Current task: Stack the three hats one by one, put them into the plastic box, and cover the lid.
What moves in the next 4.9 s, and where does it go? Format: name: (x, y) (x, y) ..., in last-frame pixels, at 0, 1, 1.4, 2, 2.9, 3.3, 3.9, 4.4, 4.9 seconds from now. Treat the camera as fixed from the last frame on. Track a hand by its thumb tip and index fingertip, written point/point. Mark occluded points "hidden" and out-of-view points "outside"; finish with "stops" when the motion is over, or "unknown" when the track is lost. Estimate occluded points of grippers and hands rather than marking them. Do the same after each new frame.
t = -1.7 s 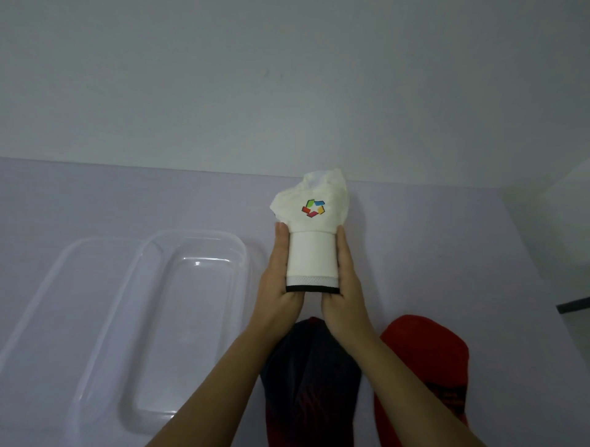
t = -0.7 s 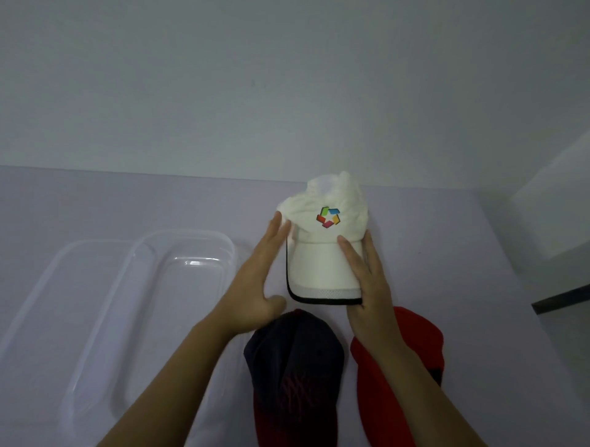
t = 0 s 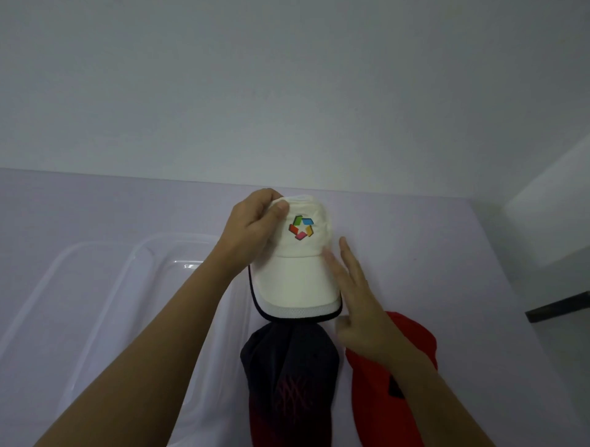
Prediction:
white cap with colorful star logo: (297, 255) (306, 243) (311, 232) (306, 264) (305, 268) (310, 266) (309, 268) (309, 268) (303, 265)
left hand: (285, 201)/(286, 215) (293, 188)/(293, 202) (290, 220)/(297, 233) (298, 259)/(283, 263) (292, 226)/(288, 233) (298, 225)/(297, 228) (299, 248)/(295, 238) (306, 243)/(289, 227) (298, 269)/(294, 265)
right hand: (339, 304)/(327, 243) (337, 242)/(315, 233) (332, 234)/(322, 230) (310, 273)/(321, 266) (324, 229)/(326, 239) (331, 224)/(327, 231) (313, 251)/(321, 238) (313, 242)/(325, 223) (313, 277)/(315, 261)

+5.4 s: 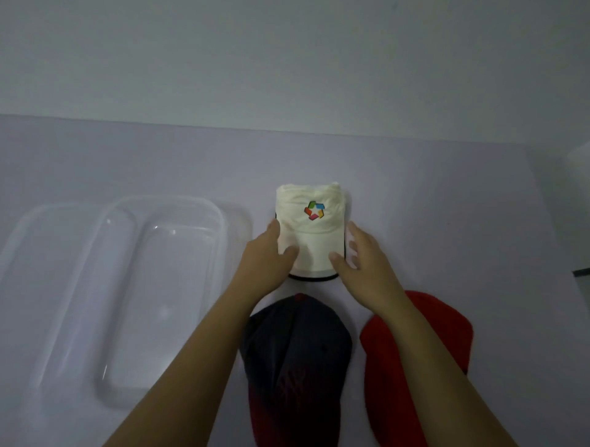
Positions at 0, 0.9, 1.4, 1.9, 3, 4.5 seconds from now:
navy cap with maroon brim: (295, 376) (291, 379) (308, 398) (326, 434) (151, 330) (139, 353)
left hand: (295, 244)/(285, 225) (259, 302)/(260, 328) (278, 305)/(277, 345) (345, 418)/(329, 369) (126, 290)/(132, 289) (391, 334)/(363, 303)
right hand: (329, 258)/(337, 227) (275, 353)/(289, 306) (301, 367)/(295, 306) (360, 422)/(319, 316) (137, 293)/(174, 269) (456, 337)/(483, 314)

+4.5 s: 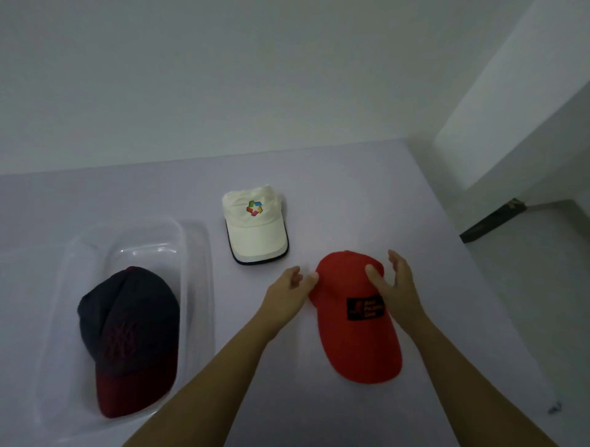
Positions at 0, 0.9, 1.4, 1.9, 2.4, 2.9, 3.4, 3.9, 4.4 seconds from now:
navy cap with maroon brim: (131, 339) (131, 339) (131, 339) (116, 341) (63, 356) (86, 348) (101, 343) (109, 333) (109, 333)
red cap with black patch: (357, 313) (309, 311) (89, 278) outside (85, 268) (110, 273) (106, 263) (115, 260) (115, 260)
left hand: (318, 275)/(301, 266) (289, 283)/(295, 268) (57, 256)/(93, 234) outside (77, 257)/(79, 254) (91, 280)/(102, 291) (73, 279)/(84, 252) (92, 276)/(101, 257) (173, 232)/(160, 205)
right hand: (366, 271)/(384, 253) (298, 294)/(303, 252) (111, 244)/(149, 212) (102, 313)/(139, 267) (60, 356)/(67, 303) (74, 328)/(146, 262) (106, 297)/(161, 273) (124, 282)/(164, 258) (220, 242)/(234, 223)

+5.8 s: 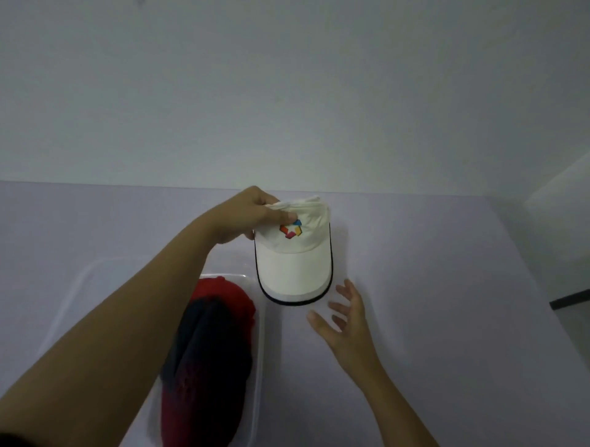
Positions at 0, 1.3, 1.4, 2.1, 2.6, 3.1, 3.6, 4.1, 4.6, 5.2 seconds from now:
white cap with colorful star logo: (293, 249) (189, 269) (188, 281) (200, 288) (208, 283) (195, 278) stops
navy cap with maroon brim: (206, 373) (170, 392) (170, 392) (175, 394) (173, 384) stops
red cap with black patch: (227, 295) (159, 326) (158, 328) (172, 320) (204, 310) (204, 310) (206, 299) (190, 298) stops
clear plastic lid: (97, 323) (97, 323) (97, 323) (97, 323) (97, 323) (97, 323) (97, 323) (97, 323) (97, 323) (104, 347)
left hand: (298, 223)/(285, 234) (175, 264)/(183, 269) (181, 276)/(180, 284) (201, 289)/(187, 301) (185, 277)/(195, 277) (182, 263)/(186, 256) (187, 297)/(190, 281) (172, 335)/(176, 306) (176, 325)/(176, 298) (86, 370)/(23, 374)
right hand: (305, 317)/(338, 279) (139, 412)/(182, 296) (139, 415)/(181, 297) (194, 322)/(211, 278) (237, 274)/(255, 275) (229, 272)/(234, 267) (220, 302)/(235, 281) (182, 353)/(211, 312) (196, 342)/(221, 307) (192, 344)/(220, 307)

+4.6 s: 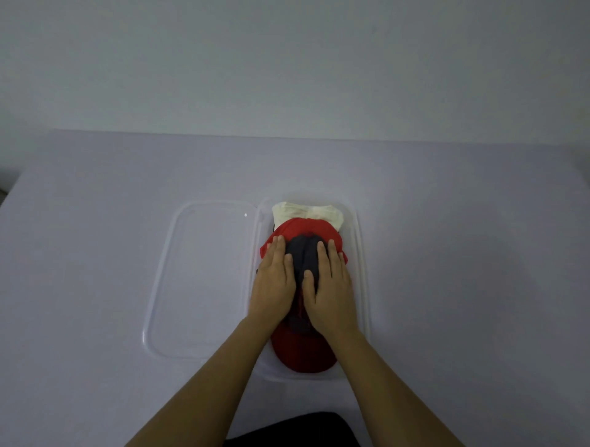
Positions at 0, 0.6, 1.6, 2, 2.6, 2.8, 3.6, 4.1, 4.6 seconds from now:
white cap with colorful star logo: (307, 213) (307, 213) (307, 213) (307, 213) (307, 213) (307, 213) (307, 213) (326, 142) (324, 120)
navy cap with maroon brim: (301, 302) (301, 302) (301, 302) (301, 302) (301, 302) (301, 302) (301, 302) (321, 214) (321, 189)
red cap with black patch: (302, 230) (302, 230) (302, 230) (302, 230) (302, 230) (302, 230) (302, 230) (321, 158) (319, 136)
clear plastic box: (309, 288) (309, 288) (309, 288) (309, 288) (309, 288) (309, 288) (309, 288) (324, 208) (322, 183)
clear plastic lid: (205, 278) (205, 281) (303, 301) (301, 291) (304, 285) (304, 280) (301, 275) (323, 201) (321, 178)
left hand: (288, 255)/(281, 233) (202, 295)/(147, 298) (266, 280)/(239, 261) (269, 275)/(252, 248) (269, 268)/(254, 241) (271, 268)/(256, 241) (266, 321)/(239, 302) (292, 228)/(271, 220) (294, 203)/(270, 197)
right hand: (308, 270)/(322, 242) (308, 271)/(322, 243) (346, 295)/(366, 276) (348, 283)/(367, 262) (345, 279)/(364, 261) (343, 279)/(364, 263) (342, 324)/(362, 306) (352, 238)/(357, 229) (349, 203)/(358, 201)

